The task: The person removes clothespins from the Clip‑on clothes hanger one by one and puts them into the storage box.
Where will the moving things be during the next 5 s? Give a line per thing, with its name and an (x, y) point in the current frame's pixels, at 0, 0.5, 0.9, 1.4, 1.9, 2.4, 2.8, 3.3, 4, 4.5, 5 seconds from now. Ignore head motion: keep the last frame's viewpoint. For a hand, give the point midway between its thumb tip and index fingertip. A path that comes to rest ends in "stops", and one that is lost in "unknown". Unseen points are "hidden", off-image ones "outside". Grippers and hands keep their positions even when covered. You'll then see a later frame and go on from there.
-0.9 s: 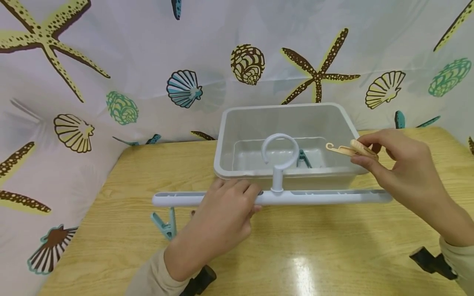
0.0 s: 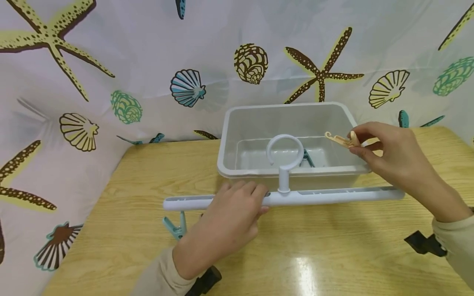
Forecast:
pale blue clip-on hanger: (284, 197) (283, 196) (285, 199) (285, 200) (284, 200) (287, 200) (290, 199) (305, 198) (321, 181) stops
orange clothespin: (349, 143) (338, 142) (331, 147) (323, 151) (315, 164) stops
white clothespin: hidden hidden hidden hidden hidden hidden hidden hidden (275, 212) (273, 214) (264, 211)
pink clothespin: hidden hidden (204, 217) (202, 218) (201, 218) (205, 218) hidden hidden (244, 211) (234, 207) (233, 208)
light teal clothespin: (177, 228) (177, 228) (178, 229) (177, 230) (176, 229) (179, 230) (183, 230) (196, 226) (207, 211) (203, 207) (209, 210)
left hand: (250, 199) (251, 199) (251, 202) (250, 203) (249, 204) (252, 203) (257, 203) (269, 196) (273, 240) (266, 212) (262, 210)
right hand: (326, 146) (317, 146) (312, 148) (306, 146) (312, 142) (306, 176) (298, 193) (303, 199) (315, 182) (313, 187) (315, 187)

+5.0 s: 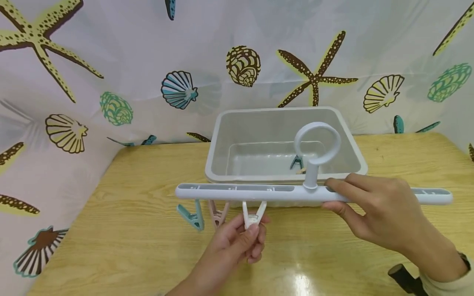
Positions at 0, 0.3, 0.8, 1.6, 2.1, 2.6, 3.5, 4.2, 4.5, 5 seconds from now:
pale blue clip-on hanger: (310, 192) (307, 196) (305, 201) (308, 197) (307, 197) (314, 189) (309, 194) (304, 198) stops
white clothespin: (253, 218) (246, 216) (238, 215) (253, 220) (255, 225) (266, 230) (266, 231) (237, 210) (228, 191) (223, 170)
pink clothespin: (218, 215) (204, 222) (194, 223) (208, 223) (211, 228) (234, 214) (232, 219) (238, 233) (233, 229) (233, 230)
light teal clothespin: (193, 217) (184, 220) (178, 216) (192, 218) (194, 226) (192, 208) (198, 218) (187, 219) (207, 235) (202, 232)
left hand: (250, 217) (240, 215) (225, 204) (240, 214) (243, 226) (241, 230) (244, 231) (219, 208) (209, 195) (201, 177)
right hand: (304, 194) (303, 196) (299, 203) (303, 198) (302, 197) (307, 191) (303, 194) (299, 198) stops

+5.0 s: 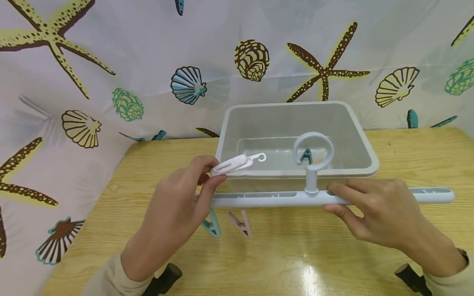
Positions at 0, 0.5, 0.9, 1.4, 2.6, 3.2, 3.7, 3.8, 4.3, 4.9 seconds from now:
pale blue clip-on hanger: (311, 197) (310, 198) (310, 200) (309, 200) (312, 200) (319, 193) (326, 188) (326, 189) (322, 191) (332, 193)
white clothespin: (233, 165) (235, 165) (237, 167) (238, 166) hidden (269, 157) stops
pink clothespin: (242, 224) (242, 226) (242, 228) (242, 228) (244, 228) (247, 218) (247, 212) (247, 212) (241, 217) (226, 212)
light teal clothespin: (212, 225) (211, 227) (212, 229) (212, 230) (215, 230) (212, 212) (213, 210) (213, 210) (205, 213) (191, 207)
left hand: (210, 172) (214, 168) (216, 172) (217, 172) (219, 158) (229, 222) (249, 230) (249, 227) (242, 217) (218, 213)
right hand: (306, 196) (305, 197) (304, 199) (305, 199) (307, 200) (315, 193) (319, 189) (318, 190) (316, 192) (322, 193)

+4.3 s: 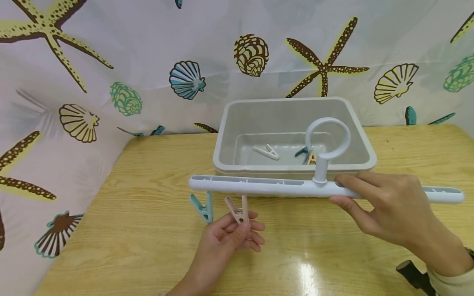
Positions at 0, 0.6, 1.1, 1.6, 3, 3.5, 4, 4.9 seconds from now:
pale blue clip-on hanger: (320, 187) (329, 188) (324, 189) (326, 188) (335, 183) (327, 186) (322, 185) (336, 172)
pink clothespin: (239, 212) (225, 207) (226, 205) (227, 206) (250, 232) (257, 239) (249, 229) (260, 196)
light teal clothespin: (204, 208) (190, 202) (184, 201) (191, 201) (211, 204) (211, 210) (217, 203) hidden
left hand: (240, 212) (216, 207) (212, 201) (217, 202) (231, 230) (236, 233) (230, 225) (238, 198)
right hand: (313, 188) (319, 189) (316, 188) (321, 187) (328, 182) (322, 186) (319, 183) (333, 164)

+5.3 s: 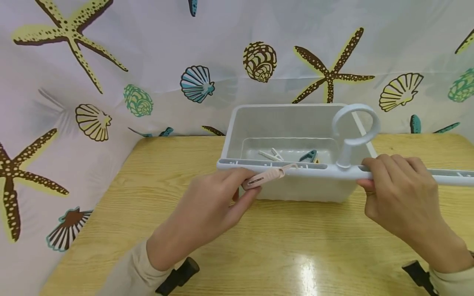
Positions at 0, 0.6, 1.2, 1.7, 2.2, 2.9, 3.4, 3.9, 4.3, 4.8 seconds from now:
pale blue clip-on hanger: (343, 170) (350, 171) (348, 171) (345, 172) (345, 174) (344, 175) (357, 167) (366, 164) (366, 165) (363, 168)
pink clothespin: (264, 178) (260, 164) (258, 153) (260, 146) (248, 141) (260, 131) hidden hidden hidden hidden
light teal clothespin: hidden (247, 197) (247, 191) (244, 193) (244, 196) (243, 199) (244, 189) (245, 188) (242, 191) (238, 195)
left hand: (242, 183) (240, 171) (239, 161) (238, 153) (230, 149) (239, 133) (234, 153) (231, 176) (234, 190) (237, 192)
right hand: (340, 167) (337, 171) (336, 172) (334, 173) (333, 174) (332, 175) (343, 168) (350, 165) (350, 166) (347, 168)

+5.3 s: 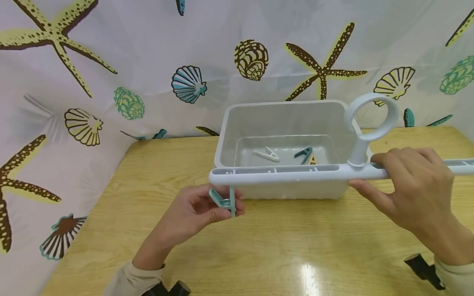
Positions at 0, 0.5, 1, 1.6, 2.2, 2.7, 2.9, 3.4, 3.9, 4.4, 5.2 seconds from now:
pale blue clip-on hanger: (356, 169) (358, 175) (356, 180) (352, 184) (351, 183) (341, 183) (340, 182) (334, 181) (337, 178) (340, 174) (335, 173)
light teal clothespin: (225, 201) (210, 191) (202, 190) (203, 190) (201, 187) (199, 204) (196, 208) (194, 196) (197, 191) (189, 186) (180, 180)
left hand: (223, 201) (212, 186) (199, 178) (203, 180) (199, 179) (199, 205) (197, 205) (192, 197) (191, 190) (185, 190) (176, 183)
right hand: (341, 171) (341, 179) (336, 184) (332, 190) (334, 188) (332, 185) (332, 181) (326, 178) (328, 177) (329, 172) (327, 170)

